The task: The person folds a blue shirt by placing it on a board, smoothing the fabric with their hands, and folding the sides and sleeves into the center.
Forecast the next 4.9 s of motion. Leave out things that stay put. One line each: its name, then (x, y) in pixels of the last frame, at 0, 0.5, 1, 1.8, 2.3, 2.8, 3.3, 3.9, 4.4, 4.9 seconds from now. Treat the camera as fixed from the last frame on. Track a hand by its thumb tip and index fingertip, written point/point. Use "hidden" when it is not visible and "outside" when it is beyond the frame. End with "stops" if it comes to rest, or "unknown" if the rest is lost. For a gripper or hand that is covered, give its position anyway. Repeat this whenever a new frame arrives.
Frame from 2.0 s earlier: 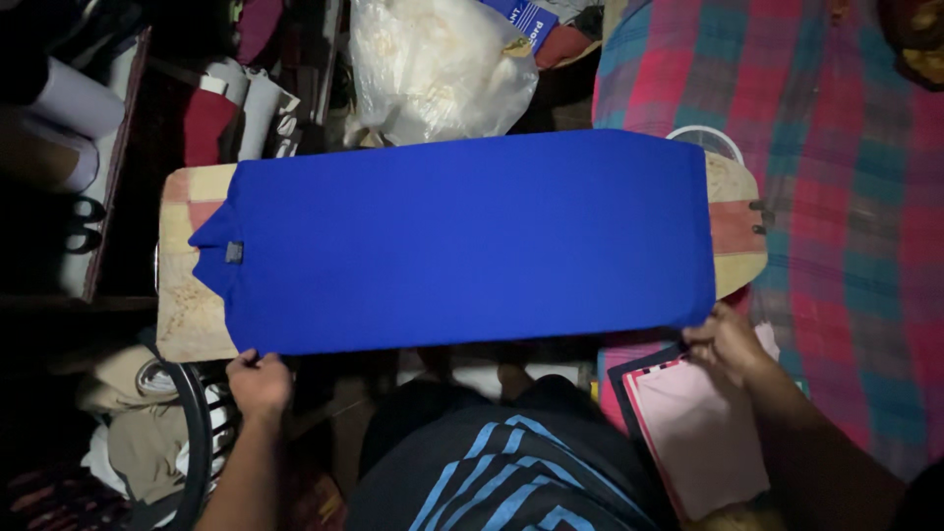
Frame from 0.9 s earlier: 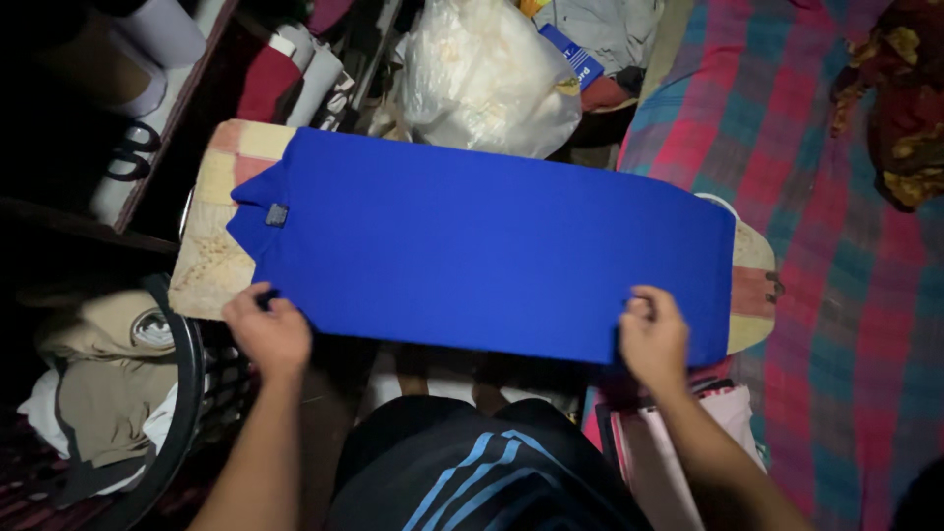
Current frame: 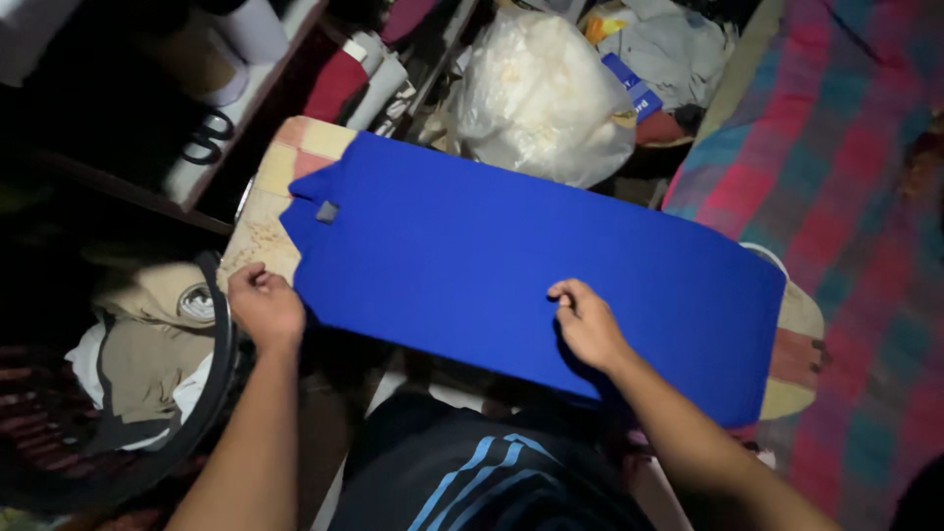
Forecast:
blue polo shirt: (531, 274) (531, 274) (527, 237) (520, 234) (540, 278) stops
left hand: (272, 278)/(261, 269) (269, 206)/(263, 211) (275, 194)/(269, 197) (246, 182)/(237, 174) (329, 267)/(328, 223) (334, 316)/(323, 275) (342, 301)/(328, 269) (324, 68)/(319, 30) (321, 89)/(322, 73) (415, 294)/(417, 263)
right hand: (563, 299)/(555, 292) (370, 176)/(376, 177) (304, 158)/(304, 149) (295, 132)/(294, 120) (415, 259)/(414, 220) (602, 366)/(614, 327) (583, 371)/(587, 330) (577, 372)/(580, 333) (577, 371)/(579, 331) (547, 335)/(547, 294)

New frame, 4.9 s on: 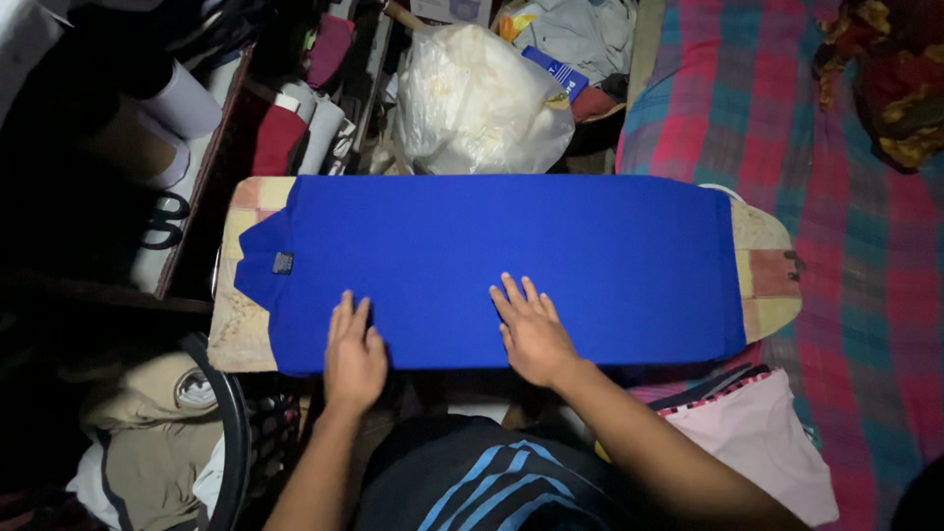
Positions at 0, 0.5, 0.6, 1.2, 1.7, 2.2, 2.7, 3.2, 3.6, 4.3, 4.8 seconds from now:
blue polo shirt: (499, 271) (499, 271) (499, 271) (499, 271) (499, 271) (499, 271) (499, 271) (505, 264) (507, 263) (485, 269) (472, 261)
left hand: (368, 329)/(361, 298) (320, 336)/(313, 307) (343, 319)/(341, 287) (351, 247)/(355, 209) (293, 212)/(295, 165) (440, 306)/(461, 277) (460, 349)/(465, 307) (434, 384)/(417, 345) (400, 391)/(384, 361) (327, 378)/(282, 380) (347, 378)/(340, 368)
right hand: (505, 326)/(494, 288) (552, 317)/(560, 279) (525, 315)/(530, 277) (490, 306)/(491, 265) (486, 312)/(488, 271) (547, 315)/(557, 281) (736, 360)/(752, 338) (701, 347)/(705, 330) (687, 383)/(703, 389) (723, 403)/(723, 407) (742, 407)/(744, 414)

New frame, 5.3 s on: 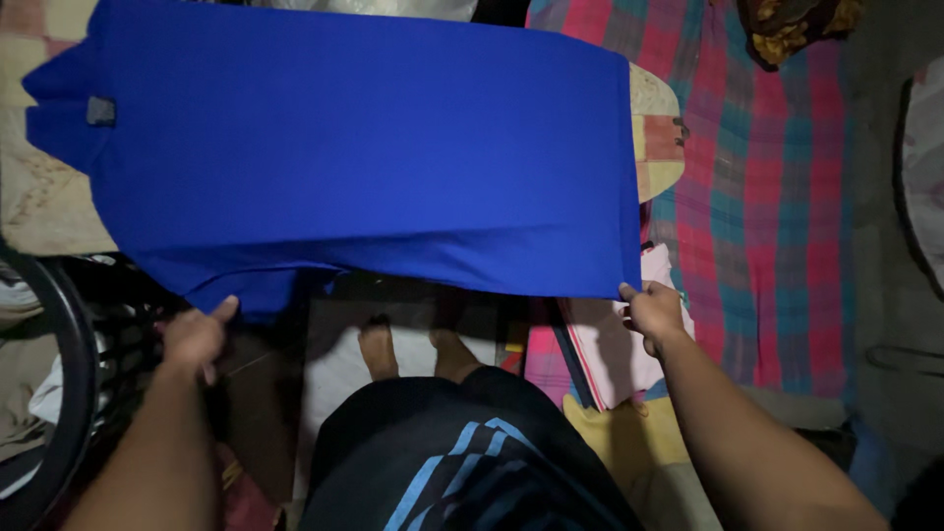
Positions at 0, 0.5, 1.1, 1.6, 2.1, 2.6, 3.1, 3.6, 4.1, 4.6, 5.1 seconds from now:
blue polo shirt: (361, 155) (377, 169) (383, 156) (376, 128) (364, 122) (369, 126) (370, 120) (361, 120) (375, 119) (361, 121) (367, 136)
left hand: (233, 300)/(206, 321) (189, 338)/(201, 342) (107, 262)/(138, 267) (82, 180)/(107, 175) (97, 150)/(100, 162) (100, 143)/(104, 170) (174, 186)/(138, 192) (162, 103)/(145, 88) (149, 210)/(101, 191) (138, 217)/(148, 199) (127, 240)/(134, 196)
right hand: (623, 285)/(623, 293) (642, 284)/(642, 285) (682, 243)/(678, 241) (686, 185)/(675, 181) (656, 155)/(646, 156) (643, 148)/(642, 148) (595, 211)/(602, 204) (583, 271)/(590, 258) (536, 300)/(534, 290) (533, 322)/(527, 317) (545, 343)/(541, 336)

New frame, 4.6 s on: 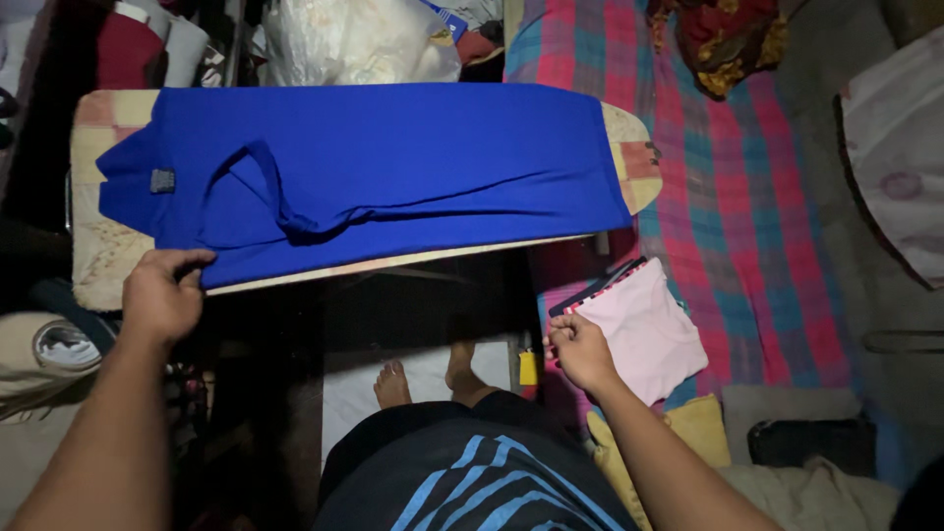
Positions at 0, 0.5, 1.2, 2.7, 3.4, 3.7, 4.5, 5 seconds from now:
blue polo shirt: (376, 177) (410, 183) stops
left hand: (198, 273)/(206, 256) (187, 295)/(194, 255) (438, 258)/(439, 244) (484, 242)/(472, 233) (486, 242)/(467, 235) (401, 273)/(375, 252) (261, 317)/(229, 287) (231, 307)/(203, 272)
right hand: (554, 329)/(547, 326) (568, 348)/(563, 343) (581, 245)/(580, 239) (567, 214)/(556, 187) (544, 232)/(531, 200) (594, 226)/(584, 195) (421, 290)/(395, 255) (368, 314)/(328, 263)

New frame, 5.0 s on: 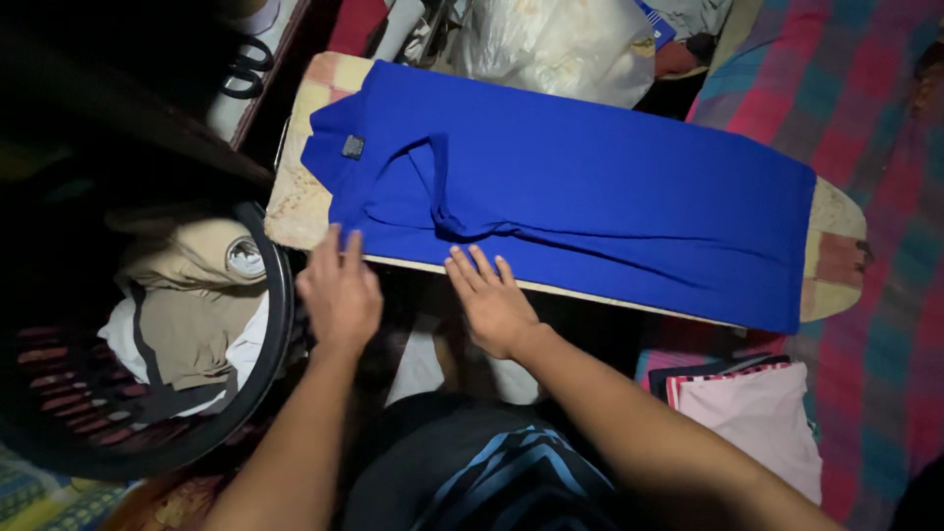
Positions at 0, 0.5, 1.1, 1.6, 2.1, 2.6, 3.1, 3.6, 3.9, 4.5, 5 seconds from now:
left hand: (362, 271)/(350, 234) (436, 283)/(418, 244) (620, 331)/(604, 280) (605, 346)/(613, 294) (404, 302)/(402, 253) (383, 281)/(375, 241) (498, 312)/(478, 262) (611, 349)/(587, 288) (607, 351)/(601, 294) (508, 279)/(495, 236) (527, 232)/(523, 223)
right hand: (470, 318)/(451, 260) (588, 339)/(567, 286) (766, 372)/(754, 320) (708, 359)/(706, 315) (516, 336)/(499, 281) (511, 336)/(485, 278) (681, 374)/(656, 313) (768, 350)/(766, 307) (706, 306)/(692, 267) (705, 279)/(699, 242) (707, 264)/(703, 249)

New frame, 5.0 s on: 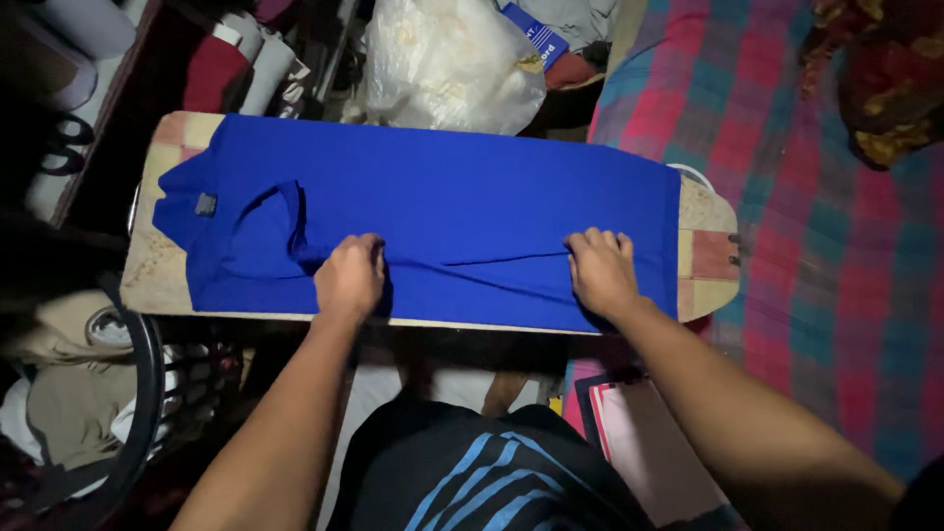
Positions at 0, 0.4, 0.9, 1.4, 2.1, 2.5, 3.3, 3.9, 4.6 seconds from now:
blue polo shirt: (431, 226) (422, 224) (403, 221) (385, 213) (389, 204) (387, 205) (389, 209) (392, 217) (391, 218)
left hand: (380, 249)/(379, 240) (378, 257)/(373, 243) (311, 300)/(315, 278) (228, 205)/(219, 178) (241, 161)/(241, 153) (228, 154)/(231, 146) (217, 248)/(215, 239) (227, 296)/(237, 286) (221, 307)/(236, 299)
right hand: (571, 258)/(566, 243) (557, 256)/(555, 238) (375, 290)/(363, 264) (289, 266)/(277, 212) (326, 195)/(348, 192) (328, 197)/(344, 190) (343, 240)/(336, 237) (333, 294)/(322, 289) (339, 305)/(328, 301)

